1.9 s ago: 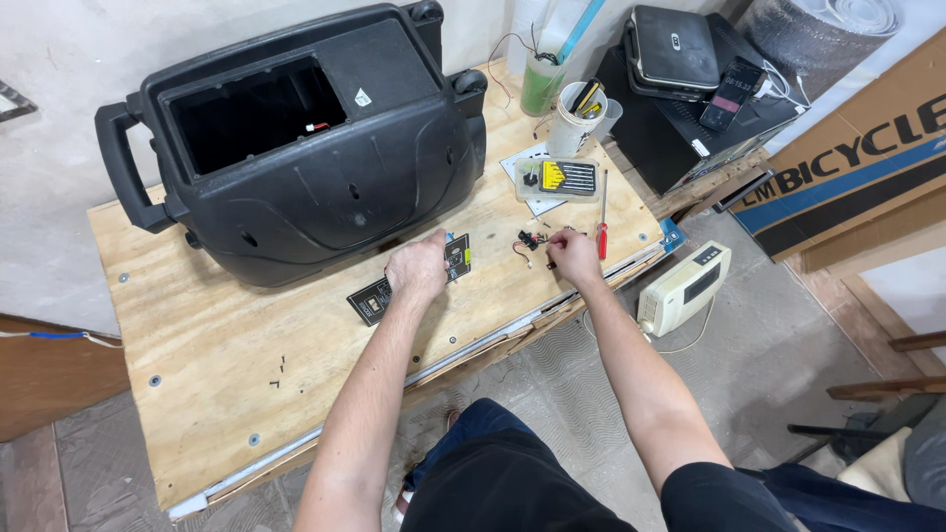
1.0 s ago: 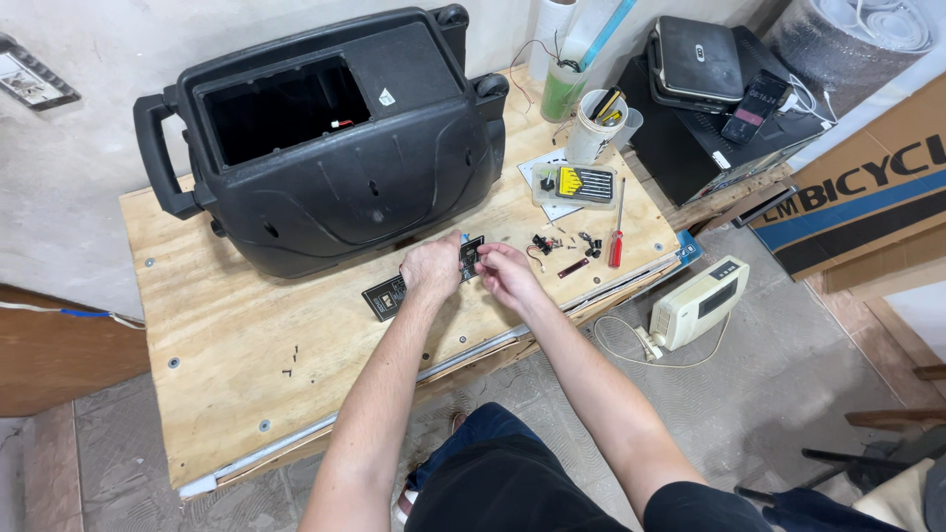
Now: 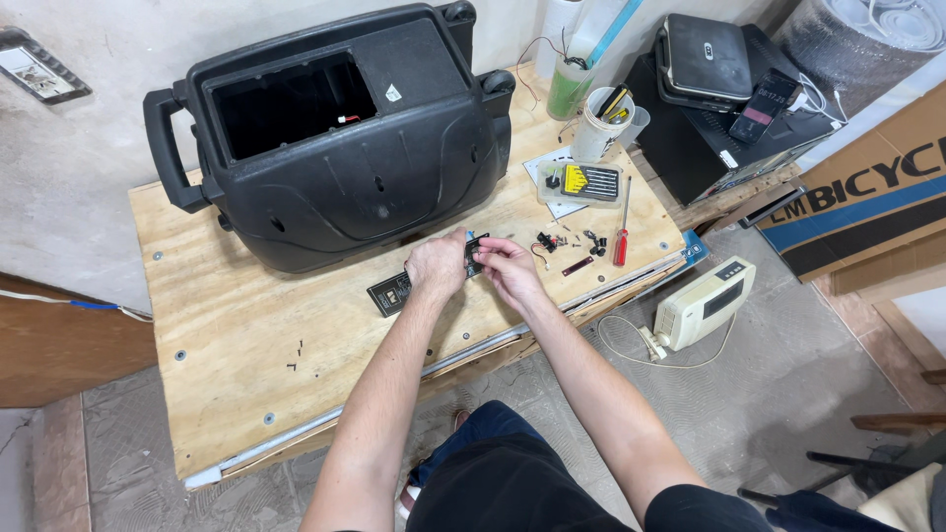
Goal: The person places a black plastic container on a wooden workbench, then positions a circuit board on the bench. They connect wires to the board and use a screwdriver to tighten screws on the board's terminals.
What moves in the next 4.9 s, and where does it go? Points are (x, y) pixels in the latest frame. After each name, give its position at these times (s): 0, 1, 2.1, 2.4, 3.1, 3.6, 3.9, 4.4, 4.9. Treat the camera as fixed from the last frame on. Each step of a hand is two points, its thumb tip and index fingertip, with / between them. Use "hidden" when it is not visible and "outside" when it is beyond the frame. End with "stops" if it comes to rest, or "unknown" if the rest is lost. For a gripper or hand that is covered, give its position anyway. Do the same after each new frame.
right hand: (474, 258)/(479, 239) (474, 253)/(476, 247) (473, 255)/(472, 257) (476, 256)/(481, 255) (476, 250)/(478, 256) (473, 250)/(468, 262) (473, 247)/(466, 258) (513, 251)/(510, 251) (576, 234)/(575, 230)

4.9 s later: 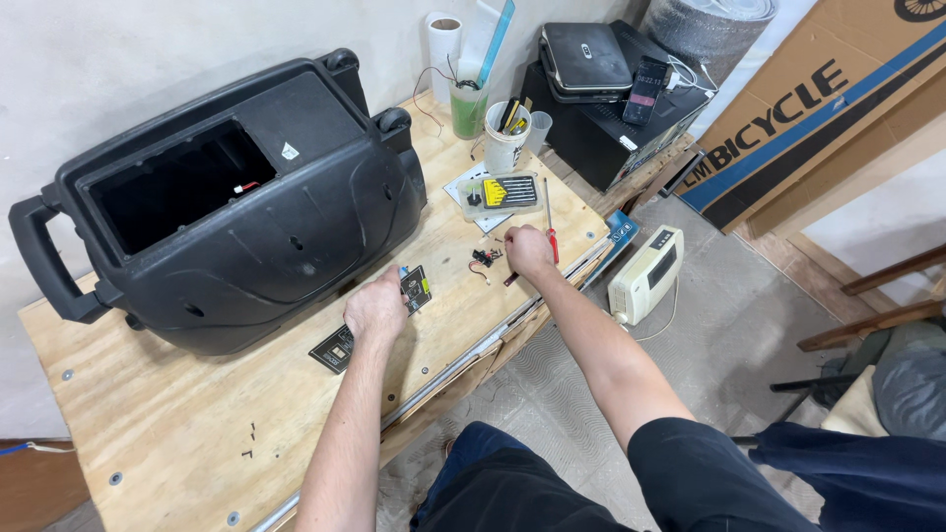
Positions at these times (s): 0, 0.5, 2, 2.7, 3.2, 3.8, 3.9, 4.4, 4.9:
right hand: (507, 244)/(505, 240) (503, 253)/(507, 244) (412, 290)/(415, 287) (409, 293)/(412, 285) (412, 293)/(412, 291) (413, 299)/(408, 297) (411, 295)/(408, 296) (412, 293)/(414, 289) (410, 293)/(416, 287)

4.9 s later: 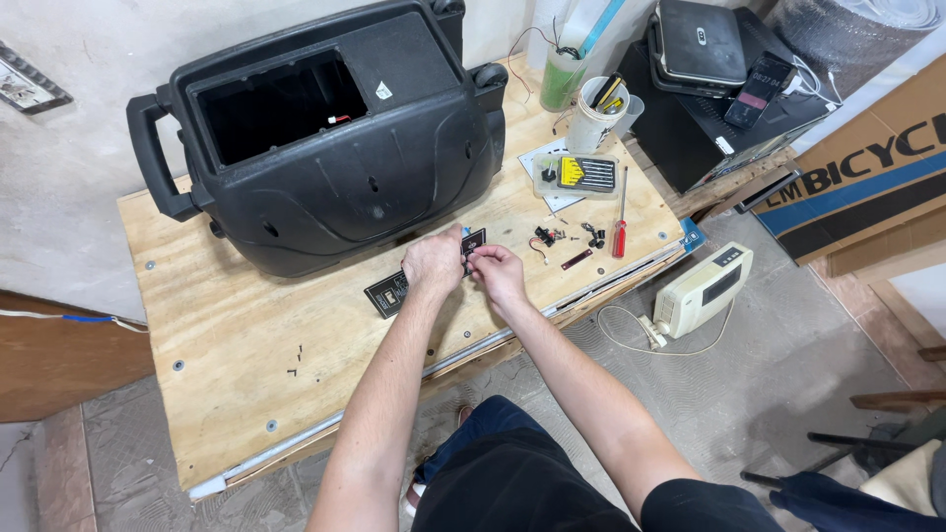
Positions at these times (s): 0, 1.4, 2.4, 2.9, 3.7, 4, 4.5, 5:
red-handled screwdriver: (621, 219) (621, 219) (627, 213) (628, 212) (541, 252) (529, 259) stops
left hand: (463, 261)/(456, 238) (461, 260)/(456, 238) (465, 257)/(459, 224) (460, 254)/(457, 223) (453, 244)/(442, 231) stops
right hand: (467, 256)/(474, 251) (467, 252)/(460, 259) (610, 229)/(616, 228) (605, 228)/(610, 226) (561, 269)/(561, 256) (546, 273)/(546, 258) stops

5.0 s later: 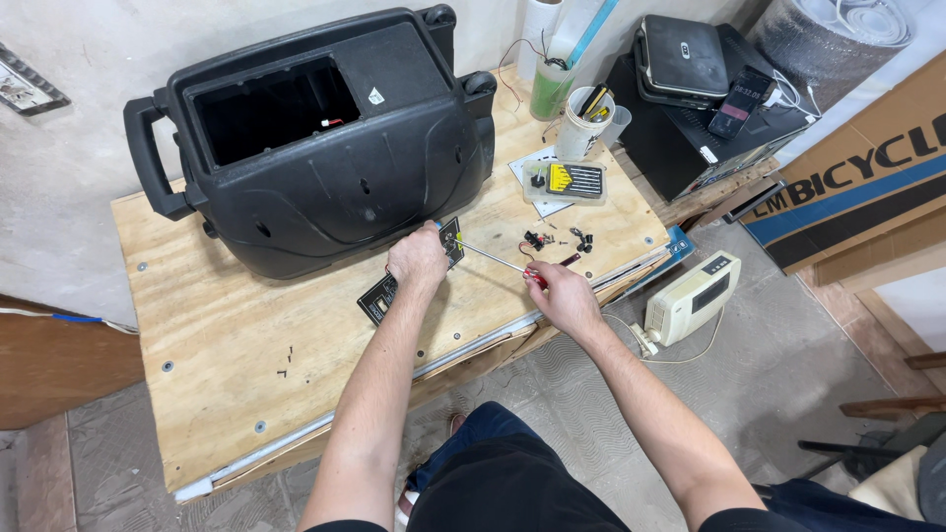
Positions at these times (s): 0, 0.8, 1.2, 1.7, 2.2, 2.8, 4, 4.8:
right hand: (527, 281)/(527, 265) (528, 283)/(529, 266) (529, 283)/(529, 266) (544, 283)/(535, 268) (524, 289)/(531, 274) (530, 281)/(528, 275) (526, 290)/(541, 274) (528, 285)/(536, 283)

